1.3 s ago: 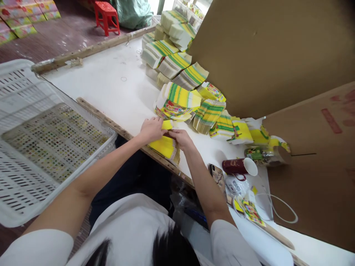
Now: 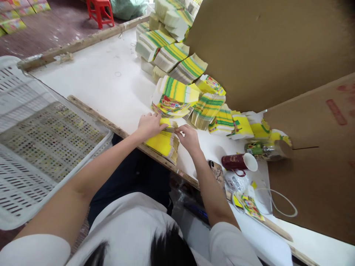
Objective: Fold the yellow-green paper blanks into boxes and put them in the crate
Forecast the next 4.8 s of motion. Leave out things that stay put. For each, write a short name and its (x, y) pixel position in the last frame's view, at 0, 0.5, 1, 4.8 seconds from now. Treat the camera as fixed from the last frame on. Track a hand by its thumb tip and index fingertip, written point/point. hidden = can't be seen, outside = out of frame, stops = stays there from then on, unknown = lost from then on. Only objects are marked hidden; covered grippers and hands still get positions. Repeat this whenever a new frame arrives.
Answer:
left hand: (167, 124)/(159, 118) (165, 127)/(158, 119) (166, 123)/(158, 119) (163, 127)/(156, 128)

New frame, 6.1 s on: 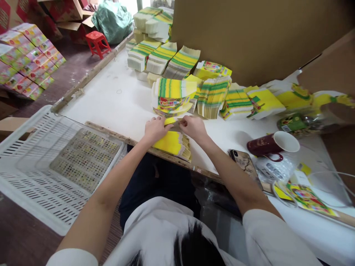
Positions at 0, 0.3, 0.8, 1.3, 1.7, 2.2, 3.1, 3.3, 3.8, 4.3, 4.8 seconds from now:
right hand: (182, 124)/(181, 124) (173, 122)/(171, 127) (182, 128)/(178, 130) (187, 124)/(183, 123) (184, 124)/(183, 123) (172, 122)/(173, 128) (187, 123)/(182, 121) (186, 124)/(182, 124) (183, 120)/(182, 119) (175, 121)/(175, 125) (186, 129)/(184, 131)

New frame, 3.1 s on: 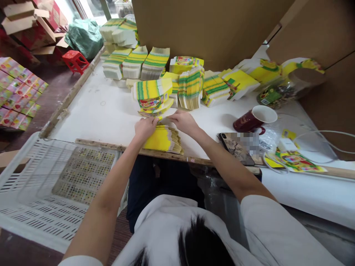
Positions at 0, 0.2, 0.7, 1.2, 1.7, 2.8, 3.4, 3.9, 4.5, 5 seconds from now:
left hand: (156, 119)/(154, 124) (156, 119)/(154, 123) (155, 119)/(153, 122) (155, 119)/(153, 122) (157, 118)/(154, 124) (156, 121)/(155, 124) (154, 119)/(152, 124) (152, 120)/(150, 125) (153, 120)/(150, 122) (133, 123)/(141, 120)
right hand: (171, 120)/(167, 120) (171, 121)/(168, 122) (168, 118)/(167, 118) (160, 121)/(162, 124) (172, 126)/(171, 128) (157, 122)/(158, 123) (171, 135)/(168, 132) (162, 124)/(162, 123) (165, 128)/(163, 129) (172, 130)/(167, 126)

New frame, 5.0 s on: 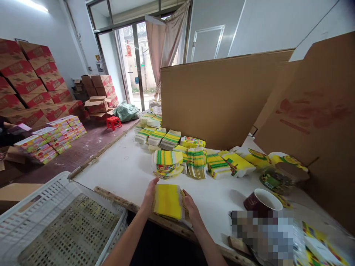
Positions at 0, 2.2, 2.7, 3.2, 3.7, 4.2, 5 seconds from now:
stack of yellow-green paper blanks: (168, 201) (168, 205) (166, 201) (159, 196) (164, 190) stops
yellow-green paper box: hidden hidden hidden hidden (161, 185) (128, 199) (143, 196)
left hand: (153, 181)/(158, 179) (160, 192)/(159, 193) (159, 190)/(158, 193) unknown
right hand: (185, 196)/(180, 190) (181, 200)/(183, 189) (178, 208)/(170, 203) (172, 200)/(165, 193) (167, 194)/(170, 182) (137, 217)/(136, 202) (150, 190)/(143, 192)

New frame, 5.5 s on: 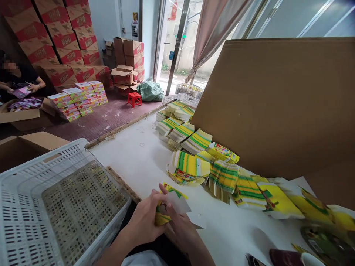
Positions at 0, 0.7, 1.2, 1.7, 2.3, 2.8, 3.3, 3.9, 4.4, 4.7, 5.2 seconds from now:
stack of yellow-green paper blanks: (176, 198) (176, 198) (176, 198) (171, 201) (174, 202) (174, 201) (173, 195) (179, 190) stops
yellow-green paper box: (165, 209) (156, 197) (153, 200) (87, 199) (74, 193) stops
yellow-green paper box: hidden hidden hidden hidden hidden hidden hidden (170, 192) (158, 196) (154, 203) (152, 196)
left hand: (161, 222)/(167, 203) (156, 196)/(141, 178) (149, 192)/(152, 189) (92, 186)/(99, 184) (167, 201)/(166, 187) (164, 198)/(164, 187) (162, 193)/(160, 183) (159, 196)/(146, 177) (152, 191)/(162, 186) (152, 201)/(163, 195) (150, 192)/(157, 189)
right hand: (168, 205)/(158, 187) (170, 209)/(164, 192) (157, 214)/(159, 200) (186, 215)/(181, 207) (187, 216)/(178, 202) (187, 217)/(197, 198) (193, 210)/(201, 194) (180, 204)/(177, 190) (167, 205)/(169, 203) (170, 220)/(165, 205) (168, 222)/(166, 187)

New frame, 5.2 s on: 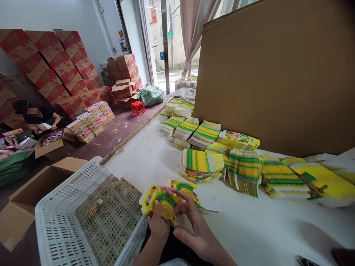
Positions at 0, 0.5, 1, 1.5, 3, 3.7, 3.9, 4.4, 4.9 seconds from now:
yellow-green paper box: (160, 203) (164, 198) (174, 194) (168, 198) (172, 199) (174, 202) (137, 194) (121, 201) (121, 201)
left hand: (157, 200)/(165, 195) (154, 200)/(166, 189) (165, 195)/(167, 191) (156, 193)/(158, 187) (170, 208)/(168, 190) (172, 212)/(171, 192) (140, 203)/(134, 189) (164, 199)/(161, 181) (173, 198)/(173, 185)
right hand: (177, 229)/(173, 191) (165, 221)/(165, 196) (180, 198)/(174, 197) (181, 201)/(174, 197) (178, 209)/(169, 198) (175, 209)/(175, 188) (187, 205)/(184, 187) (197, 205)/(187, 195) (198, 207)/(190, 194)

